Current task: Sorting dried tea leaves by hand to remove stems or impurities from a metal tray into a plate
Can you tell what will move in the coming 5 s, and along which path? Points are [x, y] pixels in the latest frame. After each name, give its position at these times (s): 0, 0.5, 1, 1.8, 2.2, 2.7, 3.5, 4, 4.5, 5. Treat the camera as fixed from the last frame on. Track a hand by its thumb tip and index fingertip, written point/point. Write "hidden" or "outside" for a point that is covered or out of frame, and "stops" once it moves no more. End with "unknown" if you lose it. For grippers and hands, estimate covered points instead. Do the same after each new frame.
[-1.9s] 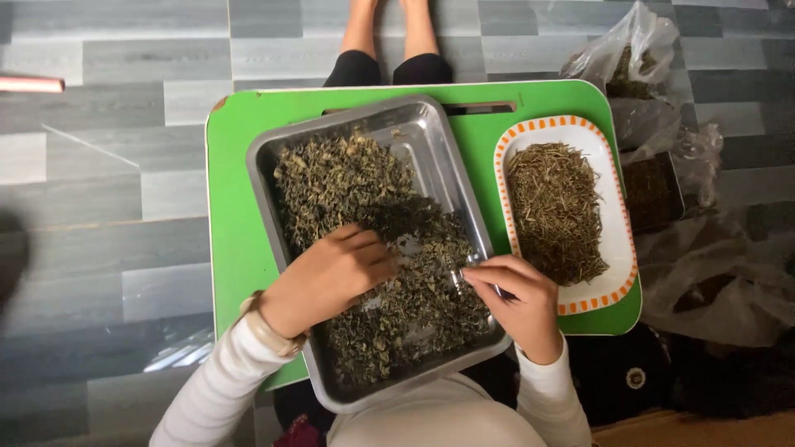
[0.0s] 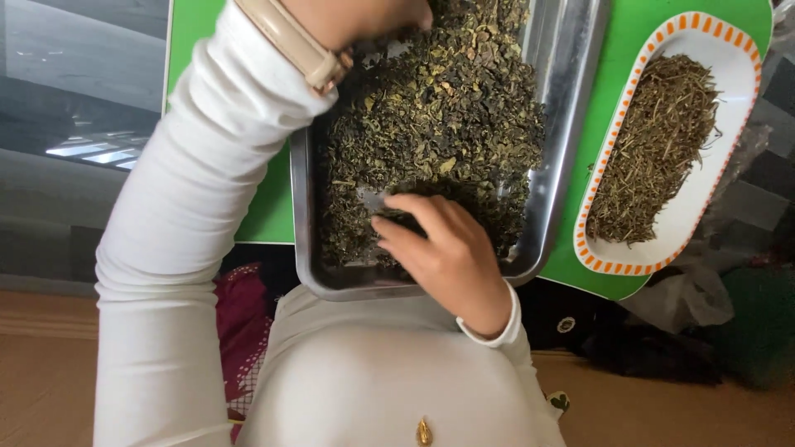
pile of dried tea leaves: [435, 137] [435, 147] [419, 148] [417, 178] [429, 137] [436, 130] [440, 146] [434, 178] stops
right hand: [379, 237]/[374, 221] [386, 238]/[385, 215] [419, 219]/[422, 211] [479, 214]/[484, 219] [647, 203]/[659, 203] [621, 185]/[642, 180] [607, 192]/[623, 185] [496, 223]/[517, 216] [483, 214]/[496, 212] [489, 215]/[499, 213]

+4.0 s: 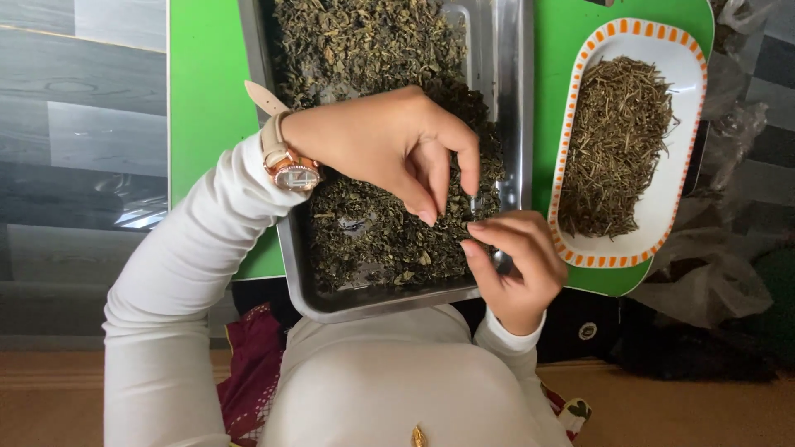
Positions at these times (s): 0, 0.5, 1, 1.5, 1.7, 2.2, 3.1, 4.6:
pile of dried tea leaves: [385, 199] [385, 199] [385, 199] [401, 158] [399, 158] [399, 172] [399, 152] [414, 149]
left hand: [422, 221]/[464, 195] [422, 233]/[466, 219] [421, 229]/[457, 221] [332, 133]/[375, 87] [303, 125]/[338, 86] [397, 144]/[421, 146] [362, 63]/[374, 53] [368, 31]/[362, 27]
right hand: [462, 236]/[476, 227] [447, 229]/[453, 225] [454, 229]/[459, 226] [574, 209]/[578, 205] [580, 215]/[591, 192] [543, 218]/[564, 192] [406, 234]/[395, 218] [368, 256]/[358, 259]

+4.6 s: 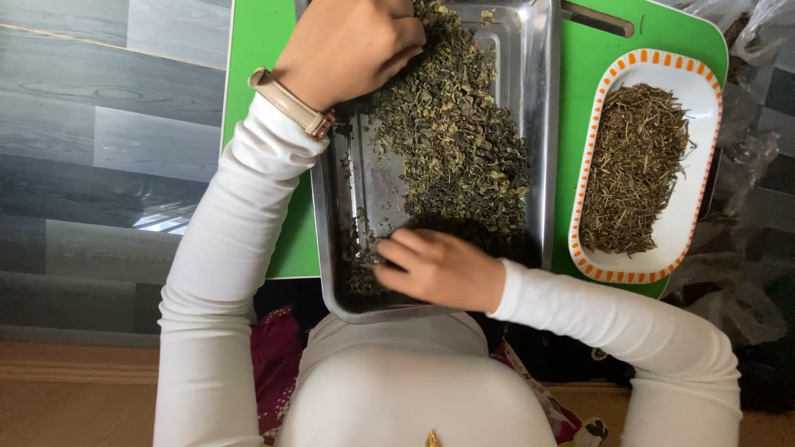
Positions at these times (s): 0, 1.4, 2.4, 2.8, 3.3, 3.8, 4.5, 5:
pile of dried tea leaves: [447, 155] [455, 167] [447, 172] [445, 180] [437, 172] [439, 177] stops
left hand: [411, 45]/[405, 41] [434, 154]/[456, 48] [414, 132]/[431, 117] [406, 197]/[427, 176] [388, 128]/[410, 96] [417, 162]/[436, 146] [432, 164]/[452, 153] [424, 104]/[436, 91]
right hand: [396, 257]/[386, 260] [467, 270]/[507, 194] [450, 276]/[444, 256] [462, 264]/[462, 237] [461, 250]/[465, 220] [445, 246]/[443, 220] [465, 236]/[471, 224] [464, 232]/[472, 221]

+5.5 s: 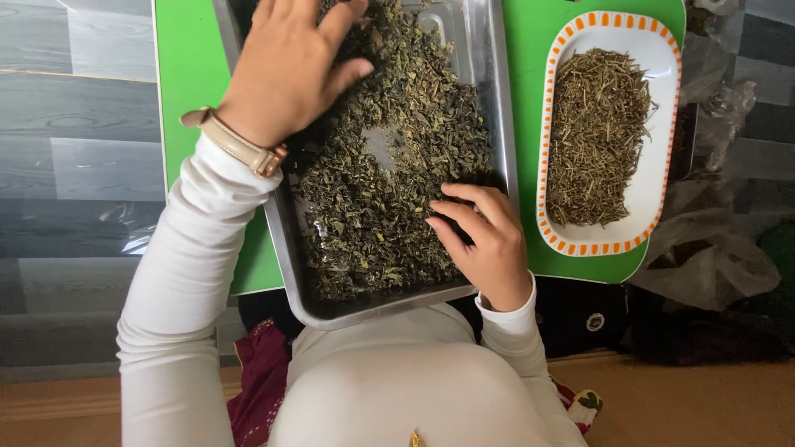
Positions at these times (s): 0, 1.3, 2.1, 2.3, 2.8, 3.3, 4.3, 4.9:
pile of dried tea leaves: [397, 168] [388, 182] [399, 195] [401, 196] [410, 204] [401, 211] [398, 179] [399, 174]
left hand: [370, 64]/[361, 4] [344, 62]/[352, 56] [366, 194]/[363, 115] [345, 228]/[422, 148] [400, 180]/[434, 151] [416, 213]/[448, 185] [379, 128]/[387, 121] [383, 216]/[424, 187]
right hand: [431, 218]/[435, 206] [428, 222]/[429, 204] [409, 237]/[466, 154] [401, 250]/[437, 164] [426, 214]/[432, 169] [455, 267]/[472, 197] [394, 262]/[390, 224] [459, 235]/[464, 196]

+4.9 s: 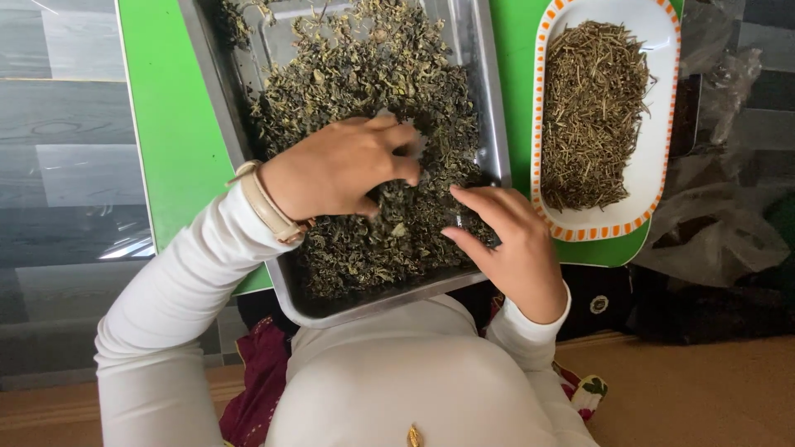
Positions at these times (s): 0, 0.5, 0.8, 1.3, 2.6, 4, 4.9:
pile of dried tea leaves: [385, 168] [368, 169] [366, 170] [366, 158] [368, 171] [367, 146] [377, 165]
left hand: [370, 212]/[411, 180] [330, 113]/[347, 106] [341, 144]/[367, 103] [306, 60]/[318, 41] [380, 136]/[382, 129] [409, 218]/[437, 204] [358, 120]/[370, 122]
right hand: [448, 229]/[451, 189] [445, 229]/[451, 188] [443, 227]/[449, 187] [444, 221]/[454, 184] [441, 216]/[449, 183] [456, 212]/[454, 216] [589, 176]/[597, 163]

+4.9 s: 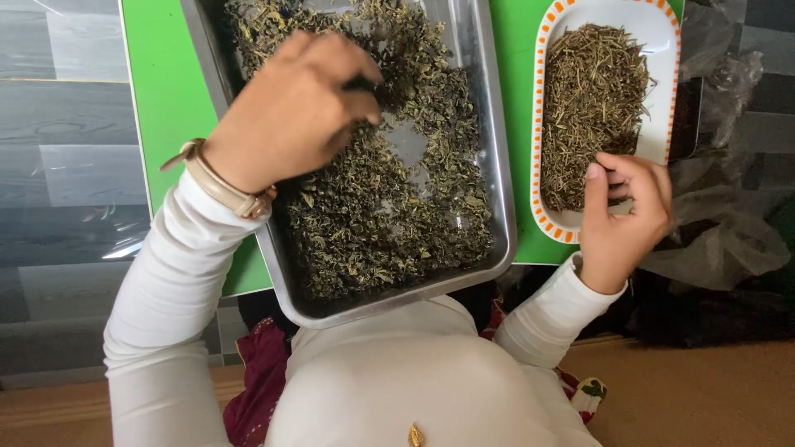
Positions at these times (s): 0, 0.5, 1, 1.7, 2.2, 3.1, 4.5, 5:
pile of dried tea leaves: [379, 161] [377, 156] [375, 157] [382, 164] [382, 163] [381, 163] [369, 163] [358, 164]
left hand: [359, 117]/[371, 118] [331, 94]/[357, 96] [341, 91]/[345, 13] [318, 70]/[345, 71] [348, 126]/[358, 82] [320, 68]/[325, 60] [338, 82]/[342, 74] [339, 83]/[342, 74]
right hand: [592, 172]/[600, 158] [577, 168]/[588, 152] [572, 170]/[583, 153] [560, 172]/[578, 153] [552, 175]/[567, 155] [509, 184]/[521, 168] [427, 254]/[449, 192] [399, 249]/[391, 222]

